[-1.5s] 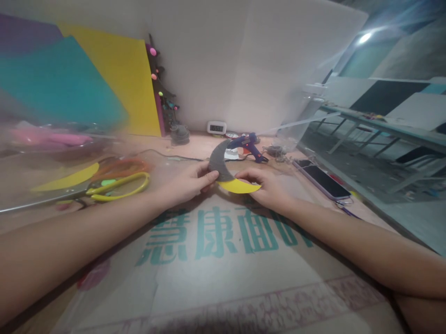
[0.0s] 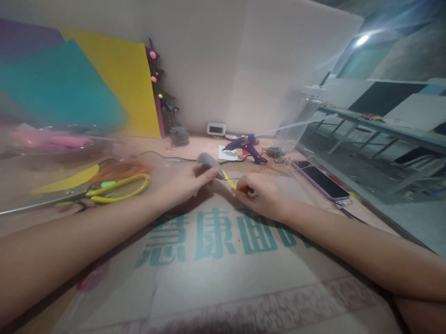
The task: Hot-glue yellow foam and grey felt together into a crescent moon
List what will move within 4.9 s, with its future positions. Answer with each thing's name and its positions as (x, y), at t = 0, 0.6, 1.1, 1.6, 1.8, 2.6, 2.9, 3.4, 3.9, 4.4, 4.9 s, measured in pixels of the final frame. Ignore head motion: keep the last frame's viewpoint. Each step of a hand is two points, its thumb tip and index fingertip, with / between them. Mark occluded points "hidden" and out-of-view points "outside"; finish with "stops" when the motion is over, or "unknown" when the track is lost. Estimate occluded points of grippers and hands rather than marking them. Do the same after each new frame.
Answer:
grey and yellow crescent moon: (219, 171) (222, 174) (224, 176) stops
left hand: (219, 170)/(215, 180) (217, 171)/(212, 178) (221, 173)/(212, 187) (221, 175)/(210, 191) (223, 179)/(214, 190) (218, 173)/(212, 188) (219, 178)/(212, 191) (219, 181)/(213, 191) (216, 181)/(212, 190) (215, 182)/(213, 188) (219, 173)/(214, 180)
right hand: (235, 191)/(239, 194) (237, 181)/(238, 183) (231, 186)/(234, 193) (232, 183)/(232, 187) (232, 183)/(235, 191) (231, 184)/(234, 192) (231, 185)/(234, 192) (231, 185)/(233, 192) (231, 186)/(232, 192) (231, 185)/(233, 192) (233, 181)/(234, 192)

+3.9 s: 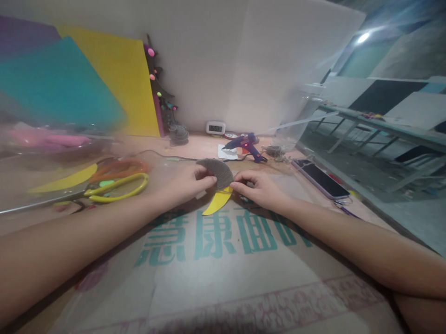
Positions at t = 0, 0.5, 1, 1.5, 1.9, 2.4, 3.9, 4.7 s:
grey and yellow crescent moon: (224, 177) (223, 177) (223, 176) (216, 167) (216, 168) (219, 172) (218, 169) (210, 161)
blue hot glue gun: (243, 142) (243, 142) (243, 142) (243, 142) (243, 142) (243, 142) (256, 165) (250, 186)
left hand: (215, 180)/(211, 189) (214, 181)/(213, 187) (218, 172)/(214, 179) (208, 159)/(204, 174) (207, 159)/(203, 174) (213, 165)/(209, 175) (212, 164)/(209, 175) (204, 154)/(202, 167)
right hand: (230, 185)/(232, 191) (230, 184)/(233, 191) (232, 180)/(233, 191) (229, 195)/(229, 197) (259, 192)/(250, 198) unknown

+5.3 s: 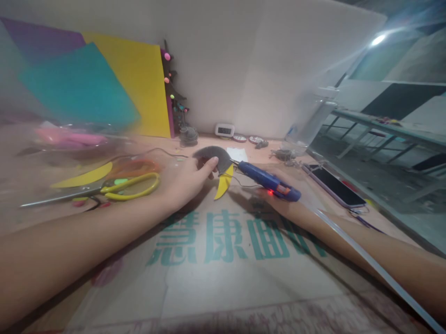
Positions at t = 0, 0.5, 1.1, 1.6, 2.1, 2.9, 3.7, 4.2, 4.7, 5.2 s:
grey and yellow crescent moon: (224, 163) (223, 162) (223, 163) (223, 163) (221, 163) (219, 165) (224, 167) (224, 167) (214, 158) (218, 161)
blue hot glue gun: (268, 181) (266, 178) (260, 175) (265, 178) (258, 183) (263, 205) (260, 185) (254, 201) (258, 206) (267, 195)
left hand: (218, 158)/(216, 171) (216, 157)/(214, 169) (216, 157)/(214, 169) (217, 157)/(214, 169) (215, 156)/(211, 170) (213, 158)/(209, 168) (218, 160)/(216, 167) (217, 160)/(215, 168) (207, 151)/(206, 158) (211, 154)/(209, 159)
right hand: (256, 188)/(258, 183) (256, 186)/(256, 178) (255, 184)/(255, 178) (256, 187)/(256, 181) (256, 192)/(257, 186) (255, 210)/(251, 203) (255, 193)/(254, 184) (249, 204)/(249, 199) (250, 207)/(249, 201) (253, 200)/(260, 193)

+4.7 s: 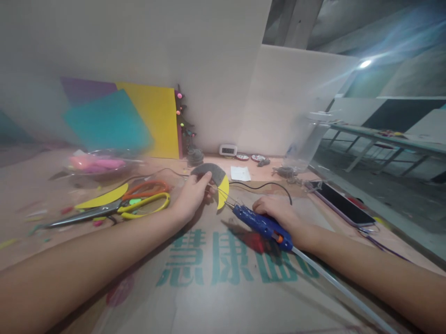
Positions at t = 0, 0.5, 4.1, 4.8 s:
grey and yellow crescent moon: (220, 178) (223, 181) (219, 180) (230, 189)
blue hot glue gun: (262, 225) (269, 214) (270, 199) (272, 200)
left hand: (213, 173)/(212, 179) (217, 175)/(214, 179) (213, 174)/(210, 179) (224, 183)/(220, 186)
right hand: (255, 226)/(254, 220) (257, 219)/(263, 212) (265, 209)/(268, 203) (258, 208)/(263, 205)

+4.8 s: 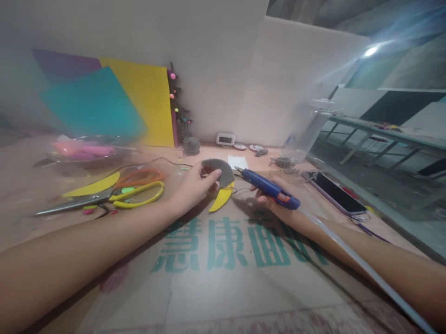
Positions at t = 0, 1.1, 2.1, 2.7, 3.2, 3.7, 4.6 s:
grey and yellow crescent moon: (226, 177) (214, 164) (221, 169) (225, 174) (228, 175) stops
blue hot glue gun: (269, 188) (264, 193) (279, 182) (274, 185) (266, 187) (262, 191) (259, 196)
left hand: (220, 171)/(216, 175) (204, 161)/(204, 163) (218, 169)/(213, 178) (221, 173)/(215, 184) (222, 173)/(216, 184) (225, 175)/(220, 184) (225, 175)/(220, 186)
right hand: (255, 197)/(259, 194) (263, 204)/(264, 196) (264, 190)/(268, 181) (260, 192)/(263, 192) (258, 194)/(266, 197) (252, 196)/(265, 198) (247, 202)/(268, 203)

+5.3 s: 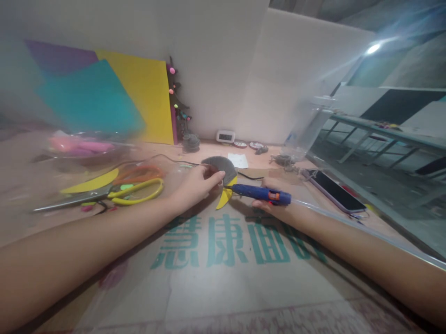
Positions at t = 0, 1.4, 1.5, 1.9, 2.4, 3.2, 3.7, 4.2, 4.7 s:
blue hot glue gun: (260, 194) (263, 188) (263, 187) (264, 186) (266, 184) (266, 181) (270, 168) (253, 145) hidden
right hand: (247, 200)/(270, 200) (254, 192)/(266, 194) (255, 191)/(267, 194) (255, 190)/(268, 193) (255, 187)/(269, 189) (256, 183)/(262, 186) (266, 171)/(266, 179) (249, 151)/(254, 158) unknown

